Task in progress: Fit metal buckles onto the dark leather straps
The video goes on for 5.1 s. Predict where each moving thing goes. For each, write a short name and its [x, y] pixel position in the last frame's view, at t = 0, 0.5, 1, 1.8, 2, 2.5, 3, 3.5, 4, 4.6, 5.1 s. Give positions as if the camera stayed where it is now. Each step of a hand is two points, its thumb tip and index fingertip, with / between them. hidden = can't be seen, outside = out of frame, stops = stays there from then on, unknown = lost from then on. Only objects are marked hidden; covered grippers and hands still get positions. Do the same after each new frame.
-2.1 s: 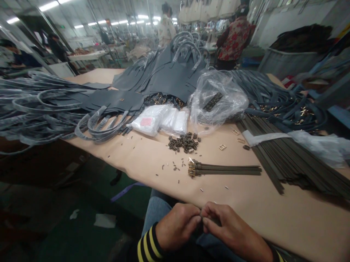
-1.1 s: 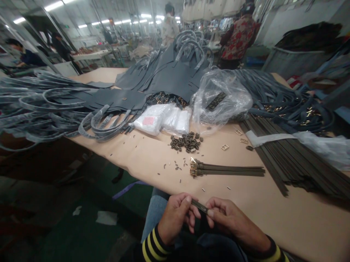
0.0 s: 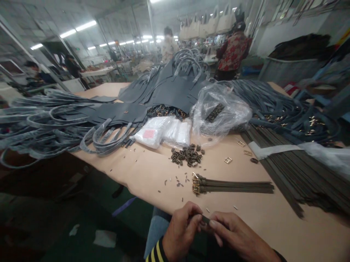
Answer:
dark leather strap: [208, 222] [208, 200] [210, 200] [211, 203] [209, 200] [209, 207] [208, 210] [219, 199] [258, 175] [237, 195] [234, 218]
small dark keeper loop: hidden hidden hidden [197, 187] [201, 193] [205, 203] hidden hidden hidden hidden hidden
gold metal buckle: [228, 160] [228, 160] [228, 160] [228, 160] [228, 160] [228, 160] [228, 160] [228, 160] [231, 158] [229, 196] [216, 221]
left hand: [200, 215]/[202, 218] [181, 162]/[184, 165] [179, 158]/[182, 161] [197, 183]/[192, 184] [200, 191]/[195, 193] [206, 198]/[204, 201] [209, 208]/[205, 212] [206, 182]/[205, 194] [232, 159]/[235, 159] [239, 193]/[229, 199] [217, 214]/[212, 223]
right hand: [207, 219]/[217, 242] [207, 198]/[215, 217] [210, 200]/[217, 217] [210, 203]/[217, 218] [209, 202]/[211, 215] [209, 207]/[207, 219] [206, 211]/[202, 199] [222, 201]/[226, 213] [258, 172]/[251, 179] [229, 198]/[227, 203] [223, 223]/[226, 231]

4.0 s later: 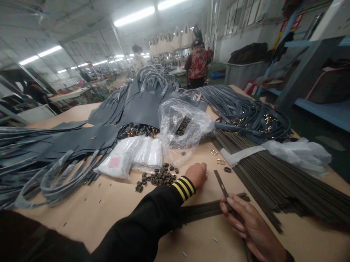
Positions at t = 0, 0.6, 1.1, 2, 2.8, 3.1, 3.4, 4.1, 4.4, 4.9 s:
dark leather strap: [227, 199] [208, 235] outside outside outside outside outside outside outside outside
gold metal buckle: [206, 175] [200, 238] outside outside outside outside outside outside outside outside
left hand: [206, 176]/[209, 176] [204, 240]/[199, 246] outside outside outside outside outside outside outside outside
right hand: [225, 197]/[223, 204] [198, 245]/[200, 247] outside outside outside outside outside outside outside outside

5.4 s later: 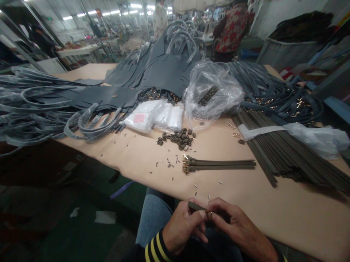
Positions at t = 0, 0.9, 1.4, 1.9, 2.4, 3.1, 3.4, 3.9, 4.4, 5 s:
dark leather strap: [201, 210] [202, 209] [207, 217] [205, 219] [206, 220] [212, 218] [208, 218] [212, 215] [245, 189] [210, 169]
gold metal buckle: [209, 215] [207, 212] [212, 218] [208, 219] [208, 218] [207, 218] [204, 214] [199, 209] hidden hidden
left hand: [210, 212]/[206, 215] [206, 210]/[206, 215] [206, 215]/[209, 216] [205, 214]/[203, 217] [209, 218]/[203, 216] [213, 222]/[203, 216] [212, 216]/[205, 215] [206, 214]/[206, 214] [199, 184]/[198, 191] [192, 177]/[191, 183]
right hand: [207, 213]/[208, 221] [203, 209]/[209, 218] [210, 214]/[212, 219] [204, 217]/[209, 223] [206, 216]/[209, 222] [207, 221]/[206, 225] [205, 214]/[209, 221] [217, 217]/[213, 218] [208, 183]/[202, 183] [196, 147]/[195, 150]

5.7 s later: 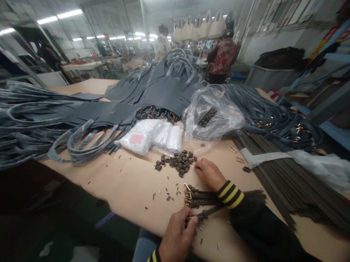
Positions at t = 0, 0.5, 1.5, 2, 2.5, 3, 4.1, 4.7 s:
dark leather strap: [219, 207] [227, 202] [231, 208] [227, 208] [226, 205] [222, 204] [221, 205] [245, 232]
small dark keeper loop: [205, 214] [204, 213] [206, 219] [205, 222] [202, 222] hidden [202, 226] hidden
small dark keeper loop: [195, 167] [236, 209] [236, 230] [204, 231] [201, 232] [199, 230] [200, 244] hidden
left hand: [196, 216]/[195, 225] [198, 216]/[195, 225] [201, 221]/[196, 232] [198, 222]/[193, 238] [194, 220]/[189, 234] [195, 221]/[193, 236] [204, 249]/[204, 243] [192, 235]/[195, 240]
right hand: [196, 168]/[194, 171] [238, 212]/[238, 216] [239, 229]/[242, 241] [206, 231]/[207, 236] [202, 231]/[204, 234] [200, 234]/[199, 230] [205, 239]/[210, 250] [200, 237]/[200, 240]

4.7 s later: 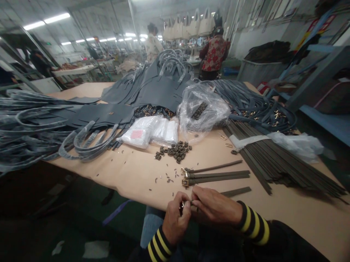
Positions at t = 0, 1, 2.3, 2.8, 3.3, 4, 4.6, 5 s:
dark leather strap: [229, 194] [209, 207] [200, 204] [256, 190] [223, 186] [226, 190] stops
small dark keeper loop: hidden [203, 206] hidden hidden hidden [196, 185] stops
gold metal buckle: [182, 207] [186, 205] hidden hidden hidden [188, 185] stops
small dark keeper loop: hidden [198, 205] hidden hidden hidden [193, 185] stops
dark leather strap: hidden hidden hidden hidden hidden [265, 168] [210, 218] [203, 216]
left hand: [188, 203]/[191, 206] [193, 203]/[194, 207] [200, 204]/[202, 208] [199, 192]/[201, 193] [193, 187]/[197, 181] [209, 207]/[216, 201] [198, 198]/[201, 204] [195, 200]/[195, 211]
right hand: [195, 202]/[195, 205] [207, 209]/[213, 218] [202, 209]/[209, 217] [210, 187]/[212, 192] [247, 159]/[248, 160] [262, 171]/[260, 176] [217, 225]/[219, 232] [206, 220]/[201, 222]

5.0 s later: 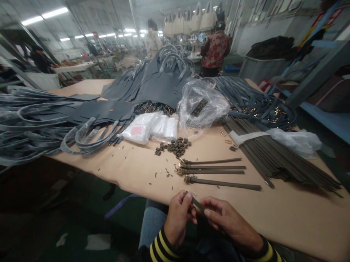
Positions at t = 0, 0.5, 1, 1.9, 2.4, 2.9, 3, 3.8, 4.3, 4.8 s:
dark leather strap: [201, 207] [194, 202] [197, 206] [194, 218] [190, 212] [192, 207] [192, 208] [198, 212] [195, 183] [198, 178]
left hand: [194, 192]/[193, 203] [169, 183]/[168, 190] [156, 197]/[157, 206] [193, 205]/[191, 208] [189, 212]/[190, 218] [178, 198]/[185, 206] [180, 196]/[185, 202] [184, 201]/[184, 203] [181, 175]/[182, 178] [179, 156]/[180, 160]
right hand: [203, 210]/[199, 213] [217, 218]/[219, 224] [250, 210]/[241, 211] [192, 218]/[196, 221] [188, 214]/[192, 221] [192, 209]/[196, 213] [191, 210]/[196, 214] [194, 213]/[194, 220] [194, 186]/[199, 193] [197, 177]/[200, 185]

